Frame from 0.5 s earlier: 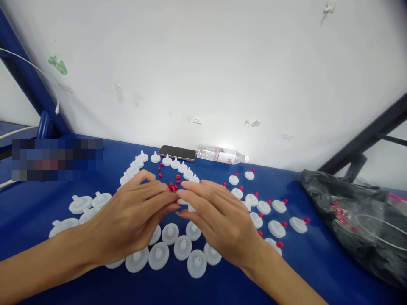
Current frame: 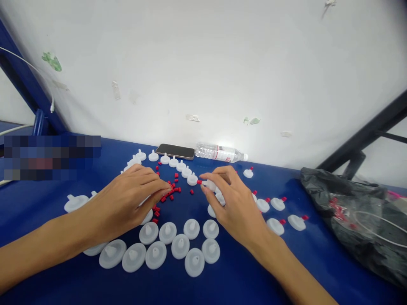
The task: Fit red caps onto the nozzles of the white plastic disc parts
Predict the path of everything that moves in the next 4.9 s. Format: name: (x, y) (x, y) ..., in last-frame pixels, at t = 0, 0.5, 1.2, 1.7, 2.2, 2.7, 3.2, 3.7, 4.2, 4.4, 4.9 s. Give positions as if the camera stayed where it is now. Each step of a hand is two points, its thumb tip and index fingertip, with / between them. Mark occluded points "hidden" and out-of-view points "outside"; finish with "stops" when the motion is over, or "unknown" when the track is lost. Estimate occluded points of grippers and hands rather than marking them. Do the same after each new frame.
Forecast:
white plastic nozzle disc: (211, 186) (204, 198) hidden hidden hidden hidden hidden (206, 198) stops
white plastic nozzle disc: (192, 180) (192, 180) (185, 184) (160, 182) (162, 187) (164, 189) (163, 189) (162, 189) (161, 202) (163, 202) (203, 163)
small red cap: (200, 182) (207, 192) hidden hidden hidden hidden hidden hidden hidden hidden (209, 191)
small red cap: (191, 191) (191, 191) (191, 191) (191, 191) (191, 193) (185, 192) (179, 192) (179, 190) hidden hidden hidden
left hand: (164, 191)/(169, 195) (165, 197)/(168, 200) (163, 197)/(180, 194) (168, 188)/(175, 175) (169, 193)/(175, 176) (169, 197)/(176, 181) (170, 196)/(176, 180) (168, 200)/(176, 178) (171, 211)/(177, 186) (172, 213)/(181, 187) (155, 184)/(172, 180)
right hand: (206, 186)/(200, 179) (205, 192)/(202, 193) (189, 181)/(189, 183) (189, 185)/(196, 190) (194, 190)/(195, 191) (194, 190)/(193, 189) (179, 195)/(183, 196) (180, 191)/(180, 193) (169, 205)/(154, 195) (160, 225)/(154, 196) (202, 170)/(199, 162)

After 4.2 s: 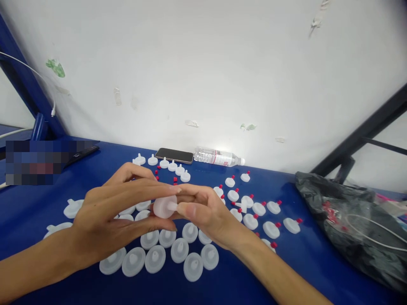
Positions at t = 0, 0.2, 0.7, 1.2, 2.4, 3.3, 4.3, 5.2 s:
white plastic nozzle disc: (165, 206) (166, 206) (202, 168) (188, 198) (211, 182) (199, 190) stops
white plastic nozzle disc: (185, 176) (185, 176) (185, 176) (185, 176) (185, 176) (185, 176) (150, 172) (150, 177)
small red cap: hidden hidden hidden hidden hidden hidden (178, 195) (161, 175)
left hand: (172, 215)/(178, 191) (173, 216)/(182, 191) (156, 188)/(173, 184) (162, 195)/(172, 197) (162, 199)/(172, 201) (157, 190)/(167, 193) (149, 176)/(154, 167) (151, 186)/(153, 170)
right hand: (171, 209)/(156, 199) (163, 227)/(156, 200) (201, 175)/(198, 167) (200, 180)/(197, 184) (200, 180)/(199, 182) (188, 171)/(186, 168) (181, 196)/(178, 193) (161, 176)/(159, 178)

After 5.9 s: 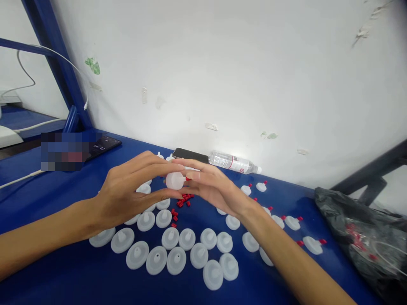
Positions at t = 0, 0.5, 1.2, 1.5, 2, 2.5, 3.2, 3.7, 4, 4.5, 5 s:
white plastic nozzle disc: (175, 180) (176, 186) (215, 179) (216, 182) stops
white plastic nozzle disc: (196, 173) (196, 173) (196, 173) (196, 173) (196, 173) (199, 171) (199, 171) (172, 176) (168, 171) (169, 175) (171, 179)
small red cap: hidden hidden hidden hidden hidden hidden hidden hidden (191, 185) (192, 183) (185, 174)
right hand: (185, 175)/(170, 162) (173, 178)/(169, 168) (206, 168)/(207, 176) (204, 171)/(209, 182) (196, 178)/(194, 165) (190, 189)/(194, 171) (193, 182)/(196, 168) (201, 153)/(168, 169) (192, 181)/(190, 184) (197, 185)/(193, 188) (176, 180)/(183, 174)

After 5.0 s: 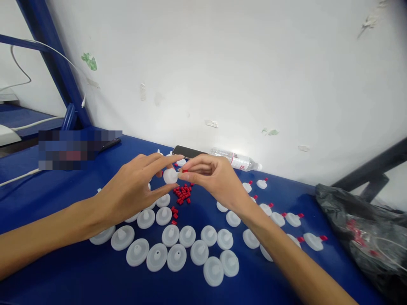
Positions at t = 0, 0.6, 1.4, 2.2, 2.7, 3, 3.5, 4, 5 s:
white plastic nozzle disc: (170, 176) (174, 179) (213, 160) (202, 179) stops
white plastic nozzle disc: (189, 165) (189, 165) (189, 165) (189, 165) (184, 160) (165, 171) (166, 168) (167, 172) (179, 168)
small red cap: (184, 171) hidden hidden (205, 173) stops
small red cap: hidden hidden hidden hidden hidden hidden (192, 185) (183, 172) hidden
left hand: (176, 182)/(183, 158) (177, 181)/(189, 166) (164, 179)/(183, 171) (163, 176)/(181, 170) (165, 169)/(177, 159) (174, 178)/(177, 162) (174, 174)/(176, 162) (175, 181)/(174, 164) (171, 179)/(180, 158)
right hand: (176, 178)/(182, 172) (173, 183)/(166, 163) (208, 155)/(207, 158) (202, 165)/(200, 166) (187, 157)/(189, 161) (174, 166)/(176, 174) (194, 183)/(192, 184) (179, 174)/(181, 171) (167, 165)/(165, 164)

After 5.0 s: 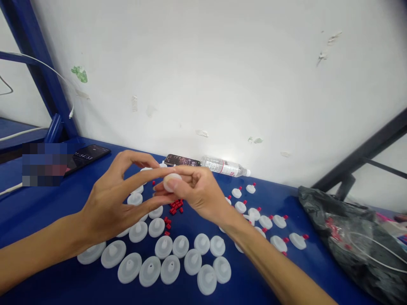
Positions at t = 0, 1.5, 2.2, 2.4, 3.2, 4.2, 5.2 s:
white plastic nozzle disc: (172, 182) (218, 185) hidden hidden hidden hidden hidden
white plastic nozzle disc: (173, 171) (173, 171) (173, 167) (160, 177) (160, 177) (160, 181) (159, 174)
small red cap: hidden (183, 187) (183, 187) (183, 187) (185, 190) (175, 178) (167, 169)
left hand: (164, 190)/(173, 170) (161, 188)/(173, 179) (162, 181)/(165, 164) (169, 185)/(170, 169) (163, 184)/(168, 167) (162, 185)/(172, 172) (161, 178)/(168, 154)
right hand: (161, 179)/(158, 177) (213, 185)/(214, 182) (174, 164)/(174, 166) (165, 165)/(165, 173) (184, 190)/(185, 191) (174, 176)/(171, 167) (161, 161)/(162, 157)

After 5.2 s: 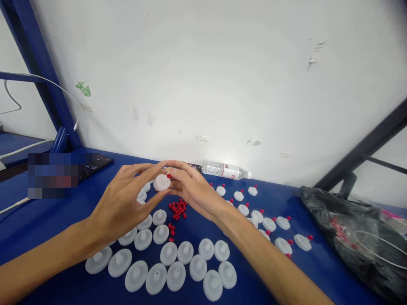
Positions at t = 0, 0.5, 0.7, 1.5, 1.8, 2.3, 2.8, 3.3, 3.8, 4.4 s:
white plastic nozzle disc: (162, 182) (164, 183) (164, 183) (207, 169) (216, 184) stops
white plastic nozzle disc: (164, 174) (164, 174) (164, 174) (164, 174) (164, 174) (164, 174) (166, 166) (193, 159) (193, 158) (208, 154)
small red cap: (169, 176) (190, 171) (196, 170) (213, 166) (216, 177) hidden hidden hidden (219, 179) (219, 179)
small red cap: hidden hidden hidden hidden hidden hidden (189, 176) (202, 157) (202, 158) hidden
left hand: (163, 185)/(170, 162) (161, 188)/(170, 165) (161, 187)/(171, 168) (160, 188)/(167, 186) (159, 181)/(165, 175) (167, 169)/(164, 159) (170, 170)/(169, 165) (197, 165)/(194, 160) (197, 163)/(194, 157) (210, 161)/(207, 154)
right hand: (163, 169)/(164, 165) (152, 185)/(168, 160) (150, 188)/(168, 168) (208, 169)/(209, 169) (210, 180)/(211, 175) (187, 195)/(189, 192) (193, 178)/(189, 183) (202, 156)/(200, 157) (202, 157)/(200, 159) (207, 151)/(201, 153)

